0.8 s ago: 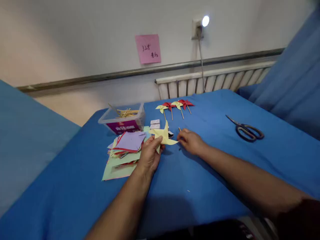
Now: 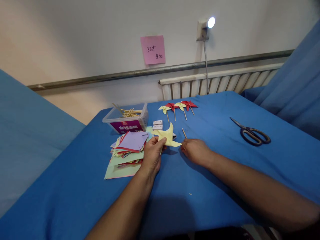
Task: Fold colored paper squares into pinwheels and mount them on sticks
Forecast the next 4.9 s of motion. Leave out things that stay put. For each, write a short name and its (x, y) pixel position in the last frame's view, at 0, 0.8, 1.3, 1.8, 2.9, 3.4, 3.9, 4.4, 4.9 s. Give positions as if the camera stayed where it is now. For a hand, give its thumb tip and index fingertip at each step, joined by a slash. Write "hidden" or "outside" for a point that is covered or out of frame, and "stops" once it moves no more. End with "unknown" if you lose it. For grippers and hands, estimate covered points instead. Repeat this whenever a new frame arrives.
yellow paper pinwheel: (167, 137) (169, 137) (171, 137) (173, 138) stops
left hand: (167, 139)/(164, 139) (169, 139)/(165, 140) (171, 140)/(167, 141) (176, 142)/(173, 143) stops
right hand: (183, 149)/(185, 152) (185, 148)/(185, 151) (180, 139)/(179, 140) (179, 141)/(178, 143) (180, 142)/(178, 144) (179, 143)/(180, 145) (176, 143)/(177, 138) stops

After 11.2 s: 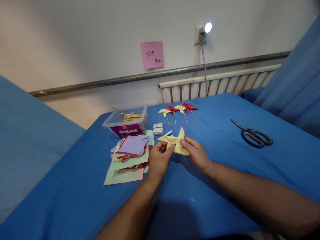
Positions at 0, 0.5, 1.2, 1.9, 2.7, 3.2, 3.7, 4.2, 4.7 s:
yellow paper pinwheel: (175, 143) (176, 144) (180, 137) (170, 140) (174, 145) (171, 143) (172, 143) (170, 143) (166, 141)
left hand: (176, 145)/(172, 145) (176, 145)/(173, 147) (174, 145)/(168, 140) (173, 141)/(174, 140) (178, 148)/(177, 146) (172, 145)/(171, 142) (174, 144)/(172, 141) (171, 144)/(169, 142) (167, 143)/(164, 141)
right hand: (181, 141)/(178, 147) (178, 143)/(176, 145) (183, 141)/(184, 142) (177, 153)/(170, 146) (178, 142)/(181, 146) (178, 143)/(177, 141) (179, 140)/(180, 144) (177, 146)/(174, 145) (183, 141)/(185, 133)

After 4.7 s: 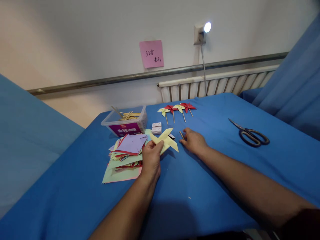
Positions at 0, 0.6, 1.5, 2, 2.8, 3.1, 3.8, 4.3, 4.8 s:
yellow paper pinwheel: (164, 140) (167, 141) (168, 140) (169, 140) stops
wooden stick: (182, 135) (183, 135) (176, 155) (176, 158) (175, 158) (174, 157) (175, 158) (173, 160) (171, 161)
left hand: (165, 141)/(163, 140) (168, 142)/(164, 141) (170, 143)/(167, 144) stops
right hand: (181, 140)/(184, 132) (190, 137)/(187, 136) (172, 146)/(173, 150) (171, 146)/(174, 152) (171, 149)/(174, 152) (170, 149)/(175, 152) (170, 149)/(177, 151) (174, 146)/(174, 152) (172, 148)/(174, 153)

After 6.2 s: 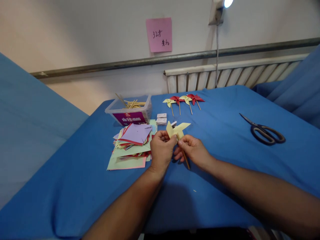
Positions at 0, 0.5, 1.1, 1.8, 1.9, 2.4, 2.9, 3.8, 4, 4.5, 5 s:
yellow paper pinwheel: (177, 131) (177, 131) (178, 130) (169, 128) (169, 128) (168, 128) (168, 128) (181, 119) (174, 124) (174, 131) (182, 137)
wooden stick: (184, 154) (184, 153) (185, 149) (177, 142) (177, 142) (177, 141) (177, 141) (185, 139) (181, 143) (167, 153) (174, 156)
small metal thumbtack: hidden hidden hidden hidden hidden hidden hidden (181, 119) (175, 124) hidden hidden
left hand: (177, 135)/(171, 135) (177, 135)/(171, 135) (179, 136)/(174, 133) (175, 133)/(169, 128) (175, 133)/(168, 129) (175, 133)/(169, 128) (174, 133)/(168, 128) (170, 130)/(167, 125) (170, 129)/(168, 127) (172, 131)/(170, 132) (182, 136)/(180, 135)
right hand: (175, 141)/(179, 145) (175, 140)/(179, 144) (176, 138)/(180, 143) (175, 143)/(177, 144) (175, 142)/(177, 145) (176, 143)/(177, 145) (175, 145)/(178, 145) (182, 131)/(182, 136) (178, 137)/(178, 141) (177, 140)/(176, 144) (183, 133)/(183, 132)

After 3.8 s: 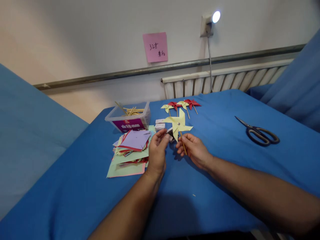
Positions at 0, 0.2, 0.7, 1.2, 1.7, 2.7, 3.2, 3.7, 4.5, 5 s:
yellow paper pinwheel: (178, 124) (172, 130) (172, 136) (180, 142) (174, 139) (176, 144) (178, 144) (178, 145) (174, 139) (174, 137)
wooden stick: (183, 143) (180, 148) (166, 158) (173, 161) (167, 156) (166, 162) (166, 163) (167, 164) (169, 158) hidden
small metal thumbtack: (178, 124) (173, 129) hidden hidden hidden hidden hidden hidden hidden hidden
left hand: (169, 135)/(165, 130) (168, 135)/(167, 132) (170, 136)/(169, 137) (180, 141)/(179, 139) (175, 139)/(173, 140) (175, 143)/(174, 140) (177, 143)/(175, 141) (178, 144)/(177, 141) (176, 140)/(173, 140) (177, 140)/(172, 141)
right hand: (180, 136)/(180, 141) (176, 142)/(176, 146) (175, 145)/(175, 149) (181, 138)/(181, 137) (181, 142)/(180, 130) (180, 146)/(180, 138) (181, 146)/(183, 141) (181, 146)/(183, 142) (179, 141)/(182, 144) (176, 142)/(179, 145)

